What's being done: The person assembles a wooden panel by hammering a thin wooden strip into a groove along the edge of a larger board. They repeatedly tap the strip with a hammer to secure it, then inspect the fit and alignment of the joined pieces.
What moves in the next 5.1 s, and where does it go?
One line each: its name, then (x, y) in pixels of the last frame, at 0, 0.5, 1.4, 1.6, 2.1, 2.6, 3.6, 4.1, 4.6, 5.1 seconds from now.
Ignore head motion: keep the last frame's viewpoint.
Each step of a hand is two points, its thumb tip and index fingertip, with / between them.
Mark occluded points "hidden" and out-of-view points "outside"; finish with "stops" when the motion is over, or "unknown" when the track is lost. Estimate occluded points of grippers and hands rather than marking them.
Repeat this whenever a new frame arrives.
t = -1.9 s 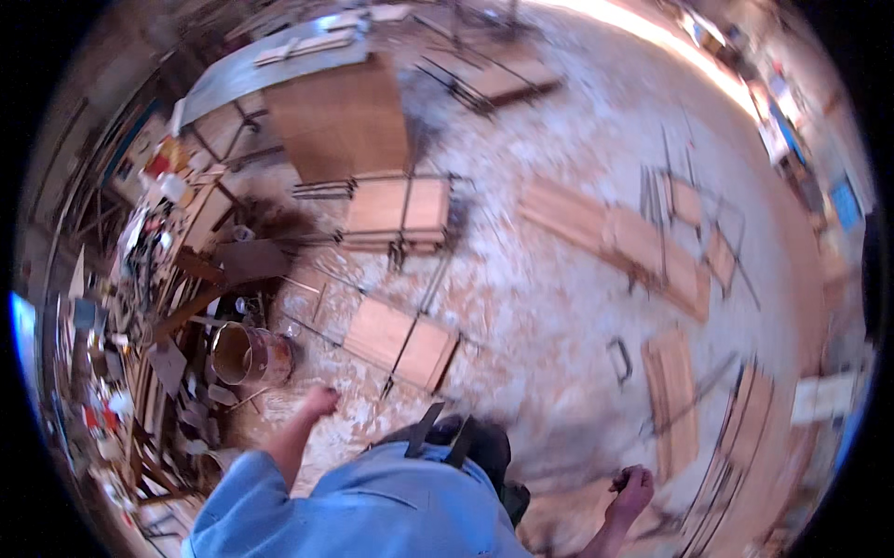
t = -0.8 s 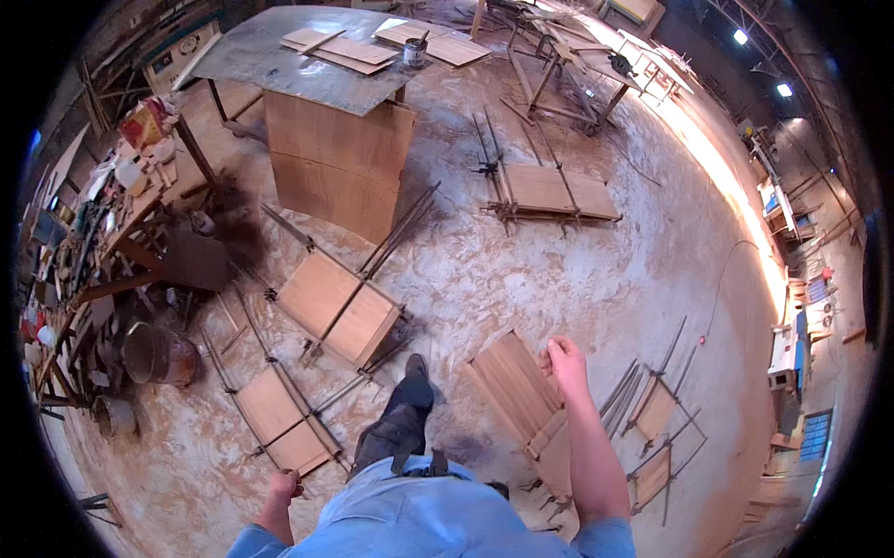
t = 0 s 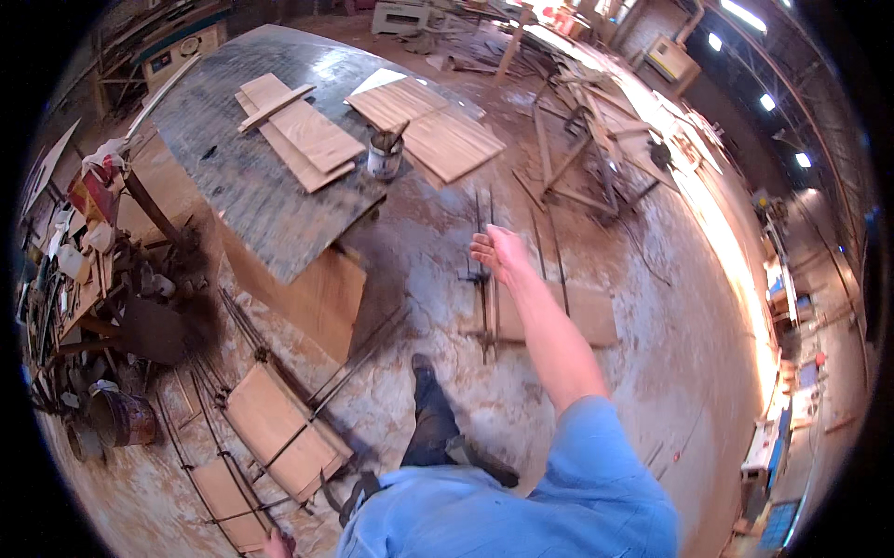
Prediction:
wide wooden panel with a groove across it: (426, 123) (423, 119) (422, 121) (424, 111) (416, 54) (233, 271) (251, 226) (272, 247) (323, 273) (335, 276)
dark-handled glue brush: (395, 137) (395, 137) (395, 137) (395, 137) hidden hidden (389, 141) (398, 130) (396, 136) (376, 115)
left hand: (273, 526)/(276, 526) (336, 532)/(331, 534) (365, 515)/(369, 516) (359, 505)/(353, 504) (351, 239)/(338, 234) (241, 353)/(222, 349) (233, 239)/(218, 245) (256, 328)/(242, 321) (320, 394)/(307, 384) (340, 409)/(324, 409)
right hand: (489, 225)/(483, 228) (473, 168)/(468, 178) (479, 158)/(469, 165) (475, 129)/(466, 133) (491, 111)/(476, 111) (410, 260)/(405, 275) (387, 141)/(386, 148) (406, 123)/(406, 130) (400, 125)/(402, 141) (404, 99)/(392, 115)

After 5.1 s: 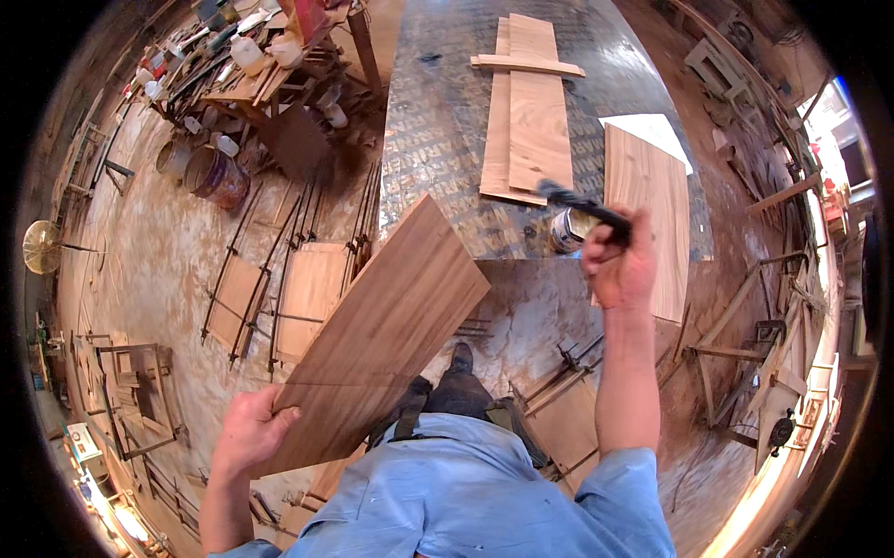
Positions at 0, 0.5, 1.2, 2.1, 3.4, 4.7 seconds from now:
wide wooden panel with a groove across it: (374, 346) (366, 358) (355, 365) (282, 338) (243, 309) (235, 314)
dark-handled glue brush: (587, 209) (487, 225) (489, 215) (482, 255) (407, 275) (418, 300)
left hand: (296, 415)/(288, 401) (290, 423)/(282, 411) (280, 428)/(277, 415) (212, 432)/(212, 410) (180, 398)/(182, 377) (178, 398)/(178, 381)
right hand: (642, 207)/(613, 211) (523, 207)/(500, 216) (519, 205)/(500, 213) (516, 243)/(499, 253) (413, 270)/(404, 270) (419, 292)/(410, 294)

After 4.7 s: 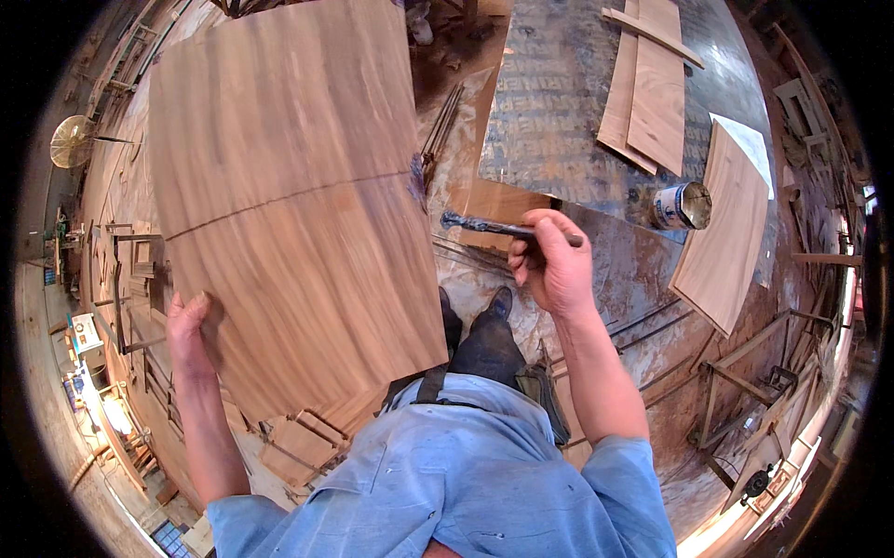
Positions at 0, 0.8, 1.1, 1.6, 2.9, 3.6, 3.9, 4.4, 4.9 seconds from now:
wide wooden panel with a groove across it: (293, 202) (270, 194) (272, 200) (262, 174) (245, 176) (292, 168) (300, 162) (311, 163) (323, 174)
dark-handled glue brush: (510, 230) (515, 275) (507, 269) (410, 329) (367, 258) (289, 227) (301, 224) (303, 221) (306, 250)
left hand: (200, 296)/(202, 275) (181, 266)/(197, 252) (187, 269)/(201, 255) (213, 222)/(220, 210) (249, 241)/(247, 227) (303, 261)/(307, 246) (308, 256)/(311, 242) (312, 254)/(317, 241) (308, 254)/(314, 249)
right hand: (538, 220)/(525, 220) (533, 278)/(524, 262) (527, 263)/(520, 255) (438, 338)/(423, 317) (401, 256)/(384, 246) (299, 208)/(301, 213) (311, 202)/(312, 210) (313, 214)/(310, 205) (312, 259)/(315, 247)

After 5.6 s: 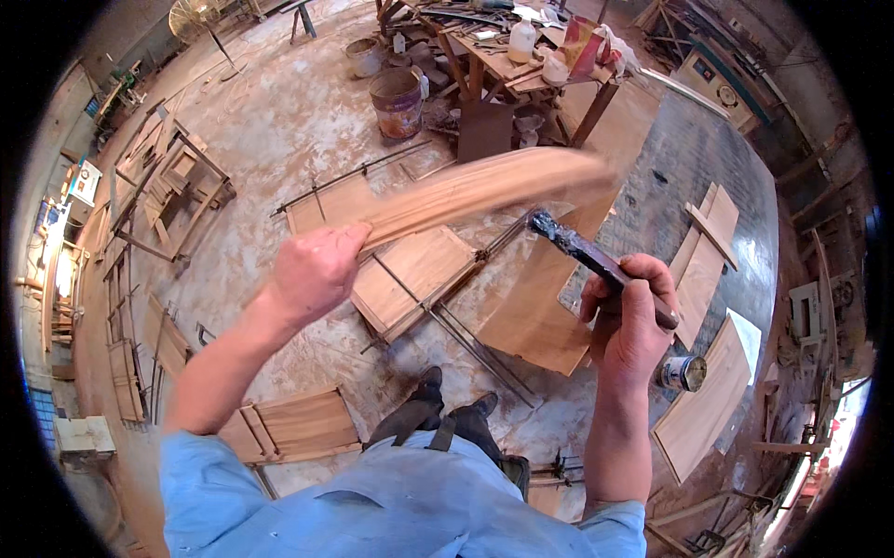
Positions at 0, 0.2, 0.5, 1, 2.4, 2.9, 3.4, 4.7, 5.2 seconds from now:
wide wooden panel with a groove across it: (447, 198) (387, 200) (375, 223) (369, 237) (388, 254) (392, 254) (391, 259) (368, 224) (440, 216)
dark-handled glue brush: (598, 261) (528, 289) (446, 260) (422, 273) (573, 315) (563, 324) (558, 341) hidden (503, 334)
left hand: (352, 252)/(362, 229) (335, 242)/(346, 218) (338, 253)/(341, 240) (349, 264)/(346, 258) (305, 262)/(316, 246) (308, 259)/(316, 246) (305, 262)/(318, 250) (248, 212)/(217, 177) (355, 278)/(367, 263)
right hand: (614, 278)/(613, 260) (553, 286)/(544, 280) (452, 250)/(447, 259) (411, 271)/(420, 276) (585, 302)/(578, 310) (569, 313)/(563, 323) (563, 330)/(560, 333) (543, 265)/(512, 257) (519, 297)/(515, 285)

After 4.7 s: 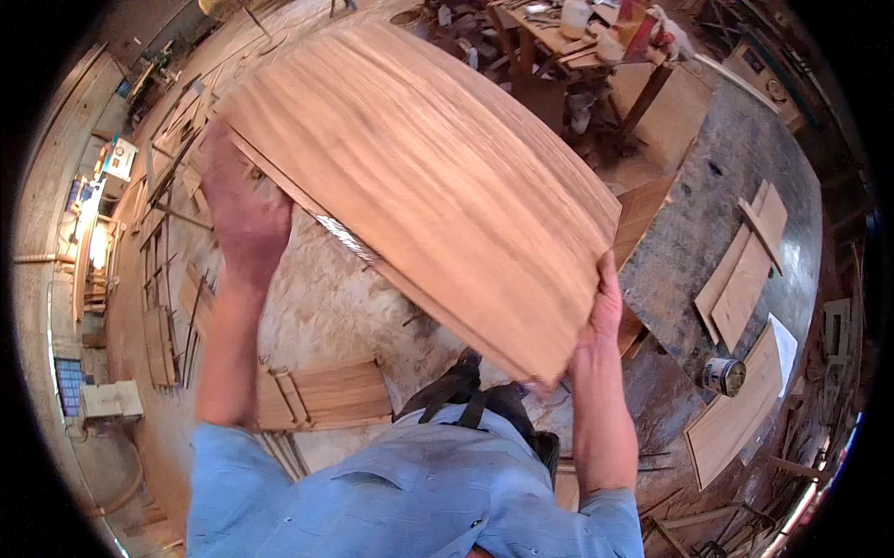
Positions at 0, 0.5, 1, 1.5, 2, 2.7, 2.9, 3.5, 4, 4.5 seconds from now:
wide wooden panel with a groove across it: (426, 195) (501, 192) (450, 189) (448, 197) (454, 201) (465, 214) (461, 212) (495, 230) (502, 238) (501, 230)
dark-handled glue brush: hidden (559, 320) (690, 307) (670, 304) (643, 337) (677, 321) (704, 281) (700, 136) (694, 169) (706, 168)
left hand: (294, 180)/(259, 143) (407, 252)/(419, 236) (357, 266)/(372, 243) (357, 277)/(374, 252) (369, 275)/(385, 252) (377, 295)/(389, 261) (374, 304)/(389, 265) (394, 349)/(402, 292) (402, 348)/(411, 301) (407, 343)/(414, 295)
right hand: (604, 250)/(571, 239) (579, 283)/(575, 269) (713, 302)/(697, 294) (686, 294)/(672, 291) (655, 332)/(647, 325) (691, 312)/(678, 310) (724, 273)/(707, 267) (716, 131)/(703, 127) (706, 164)/(695, 159) (717, 167)/(709, 164)

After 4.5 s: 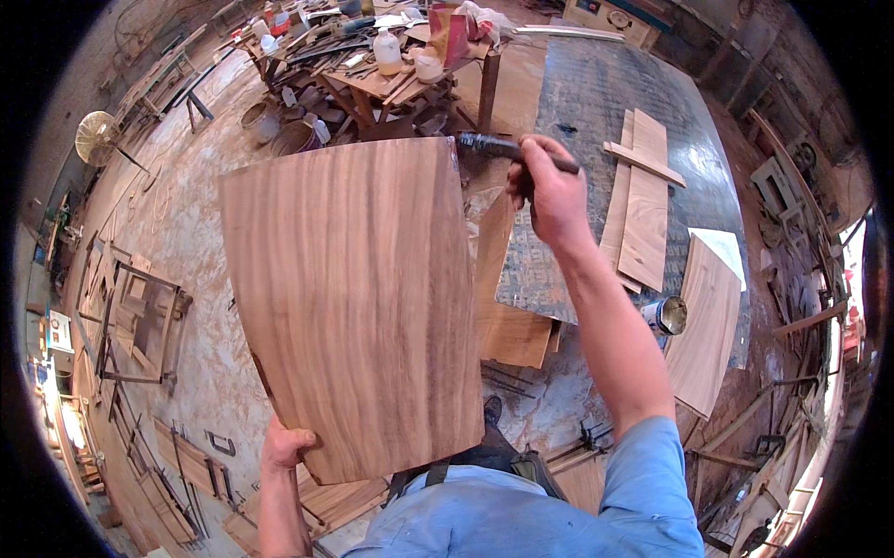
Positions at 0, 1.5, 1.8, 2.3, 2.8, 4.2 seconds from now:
wide wooden panel with a groove across it: (356, 307) (376, 311) (380, 315) (376, 320) (364, 334) (285, 456)
dark-handled glue brush: (514, 151) (381, 135) (371, 150) (379, 175) (363, 234) (692, 321)
left hand: (317, 438)/(311, 394) (335, 438)/(337, 420) (337, 445)/(339, 425) (335, 441)/(338, 423) (338, 437)/(338, 423) (295, 499)/(292, 494)
right hand: (523, 143)/(517, 143) (400, 90)/(389, 121) (379, 109)/(377, 135) (365, 170)/(368, 163) (355, 242)/(358, 217) (743, 327)/(732, 325)

